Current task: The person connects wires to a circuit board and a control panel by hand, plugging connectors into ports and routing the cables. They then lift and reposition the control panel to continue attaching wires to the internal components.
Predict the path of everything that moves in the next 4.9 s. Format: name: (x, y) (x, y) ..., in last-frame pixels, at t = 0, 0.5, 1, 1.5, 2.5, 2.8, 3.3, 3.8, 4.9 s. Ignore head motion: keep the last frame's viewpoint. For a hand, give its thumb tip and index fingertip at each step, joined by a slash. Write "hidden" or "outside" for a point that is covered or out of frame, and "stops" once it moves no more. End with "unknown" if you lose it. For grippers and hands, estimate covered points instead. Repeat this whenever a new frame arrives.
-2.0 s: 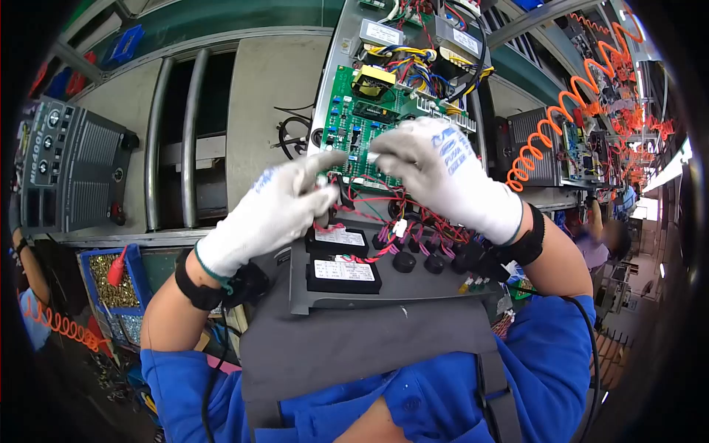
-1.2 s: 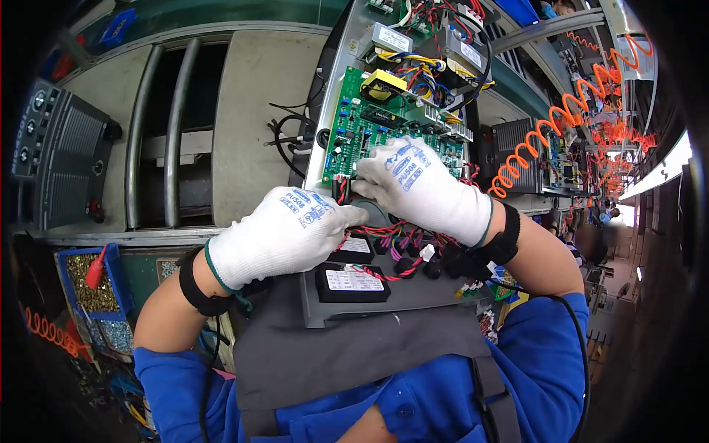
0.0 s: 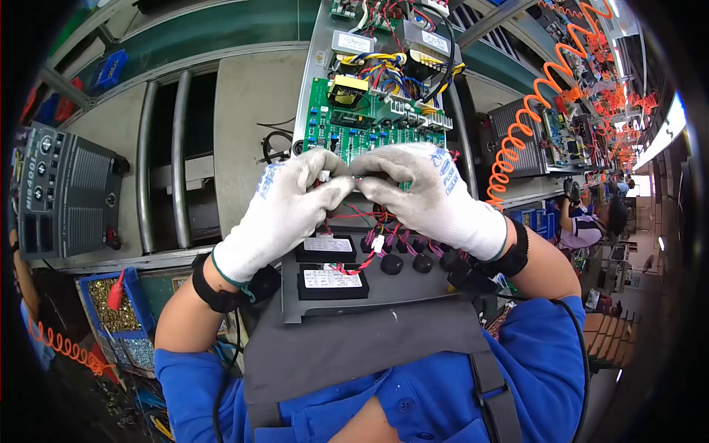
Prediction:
short red twisted wire with white plug: (327, 205) (319, 241) (326, 208) (369, 192) (349, 195) (355, 205) (346, 213) (346, 212) (356, 217)
left hand: (344, 183)/(343, 182) (317, 222)/(327, 200) (329, 226)/(332, 161) (363, 200)/(358, 144) (338, 206)/(327, 213) (346, 215)/(332, 215) (269, 221)/(284, 192) (285, 279)/(307, 244) (285, 273)/(304, 242)
right hand: (365, 188)/(356, 171) (358, 193)/(359, 178) (357, 186)/(356, 180) (381, 191)/(375, 171) (378, 189)/(375, 180) (369, 207)/(360, 191) (381, 182)/(385, 176) (367, 194)/(371, 187) (380, 199)/(382, 192)

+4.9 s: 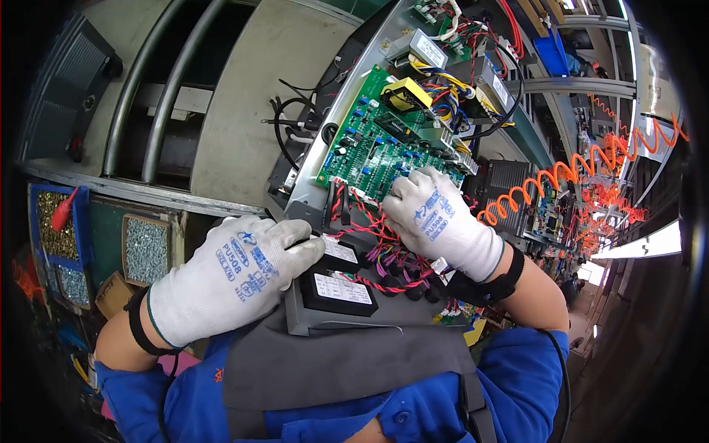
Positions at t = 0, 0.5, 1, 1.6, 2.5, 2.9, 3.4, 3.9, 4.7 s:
gray control panel with meters: (379, 288) (384, 289) (390, 283) (390, 284) (380, 283) (364, 281) stops
black cable with white connector: (278, 120) (278, 120) (278, 120) (278, 120) (278, 120) (281, 119) (218, 84) (311, 110) (283, 104)
red twisted meter wire with white plug: (404, 287) (404, 287) (392, 230) (377, 228) (378, 229) hidden hidden hidden hidden
left hand: (280, 273)/(314, 245) (275, 262)/(317, 243) (292, 261)/(322, 239) (283, 246)/(324, 229) (285, 244)/(318, 220) (281, 94)/(275, 95) (169, 64)/(190, 52) (313, 116)/(323, 104) (263, 108)/(272, 101)
right hand: (394, 219)/(398, 212) (393, 219)/(395, 206) (440, 222)/(440, 205) (383, 210)/(383, 204) (384, 208)/(385, 201) (424, 171)/(414, 150) (297, 111)/(290, 92) (326, 104)/(329, 98) (280, 115)/(251, 51)

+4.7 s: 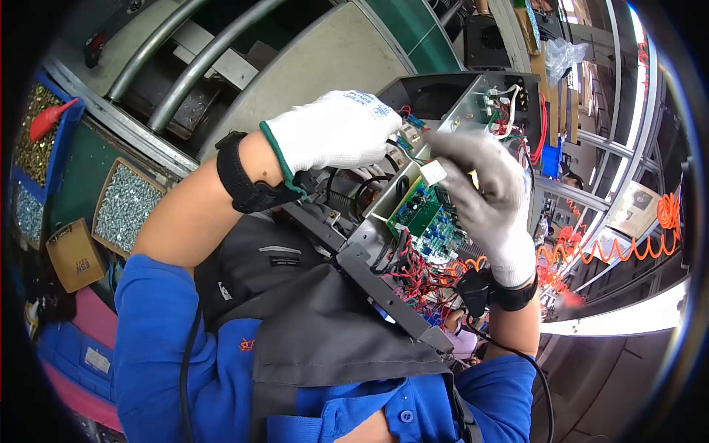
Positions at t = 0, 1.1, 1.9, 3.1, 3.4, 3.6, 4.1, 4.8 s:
black cable with white connector: (412, 158) (465, 135) (389, 175) (400, 184) (403, 185) (405, 183) (404, 170) (425, 181)
left hand: (375, 141)/(377, 135) (451, 152)/(469, 122) (391, 178)/(393, 175) (403, 178)/(397, 157) (416, 179)/(414, 159) (416, 179)/(417, 162) (408, 166)/(413, 162) (399, 189)/(413, 172)
right hand: (431, 179)/(443, 117) (486, 128)/(470, 146) (435, 248)/(465, 204) (432, 250)/(465, 205) (453, 215)/(465, 198) (412, 203)/(428, 185) (404, 180)/(415, 177) (449, 171)/(443, 182)

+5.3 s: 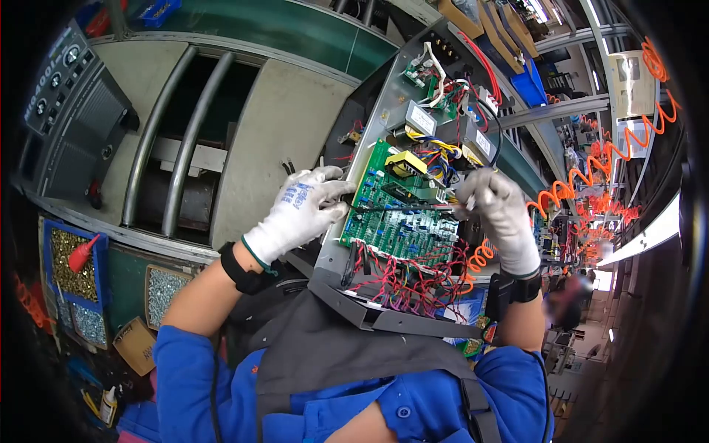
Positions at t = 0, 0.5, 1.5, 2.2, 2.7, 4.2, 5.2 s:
black cable with white connector: (404, 208) (393, 232) (393, 245) (391, 251) (395, 240) (373, 224) (332, 223)
left hand: (339, 210)/(350, 187) (345, 212)/(355, 193) (347, 213)/(361, 196) (356, 200)/(344, 205) (358, 201)/(341, 207) (347, 201)/(341, 203) (300, 226)/(309, 220)
right hand: (476, 193)/(460, 207) (440, 259)/(424, 229) (439, 268)/(424, 231) (441, 268)/(425, 231) (441, 265)/(426, 232) (439, 270)/(425, 226) (422, 240)/(407, 215)

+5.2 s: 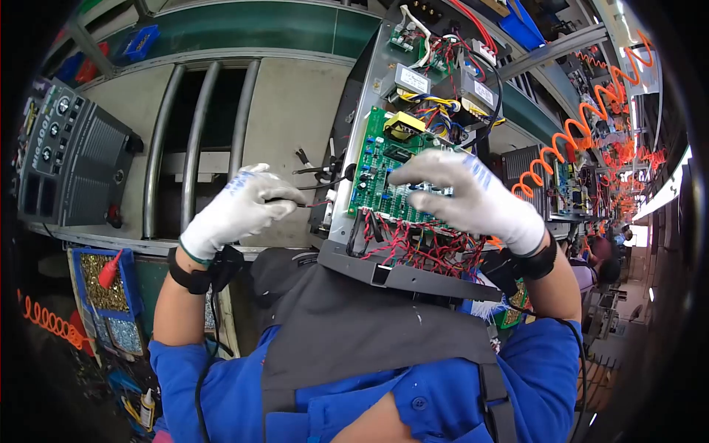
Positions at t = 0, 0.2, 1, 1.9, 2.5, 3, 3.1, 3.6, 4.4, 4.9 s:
black cable with white connector: (312, 190) (323, 190) (351, 192) (333, 186) (334, 180) (374, 189) (374, 189) (374, 189) (374, 189) (385, 187)
left hand: (290, 202)/(300, 195) (299, 179)/(305, 178) (339, 203)/(340, 195) (335, 197)/(343, 182) (331, 173)/(332, 167) (336, 214)/(347, 198) (335, 220)/(346, 202) (352, 244)/(355, 240) (370, 247)/(371, 249) (331, 209)/(336, 193)
right hand: (416, 195)/(395, 171) (396, 217)/(364, 203) (386, 224)/(369, 218) (361, 228)/(362, 217) (368, 186)/(358, 178) (432, 253)/(423, 251) (428, 247)/(416, 244) (412, 249)/(406, 260) (392, 255)/(391, 261) (395, 250)/(403, 256)

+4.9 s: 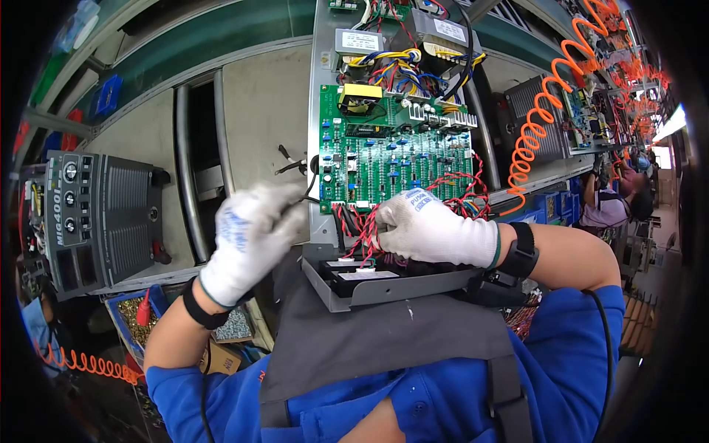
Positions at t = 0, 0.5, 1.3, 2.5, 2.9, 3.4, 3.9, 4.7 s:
black cable with white connector: (306, 194) (298, 198) (307, 197) (309, 182) hidden hidden hidden (341, 216)
black sleeved lead with white plug: (357, 226) (358, 222) (372, 223) (420, 240) (421, 215) (386, 217) (384, 215) (377, 223)
left hand: (294, 213)/(296, 195) (296, 211)/(292, 206) (290, 199)/(289, 194) (314, 202)/(317, 189) (361, 230)/(364, 218) (364, 227)/(365, 211) (363, 226)/(359, 215) (326, 199)/(316, 212)
right hand: (378, 238)/(390, 241) (385, 234)/(388, 230) (398, 225)/(404, 222) (475, 261)/(469, 260) (449, 202)/(431, 193) (391, 233)/(396, 213) (396, 223)/(392, 214) (391, 217)/(379, 206)

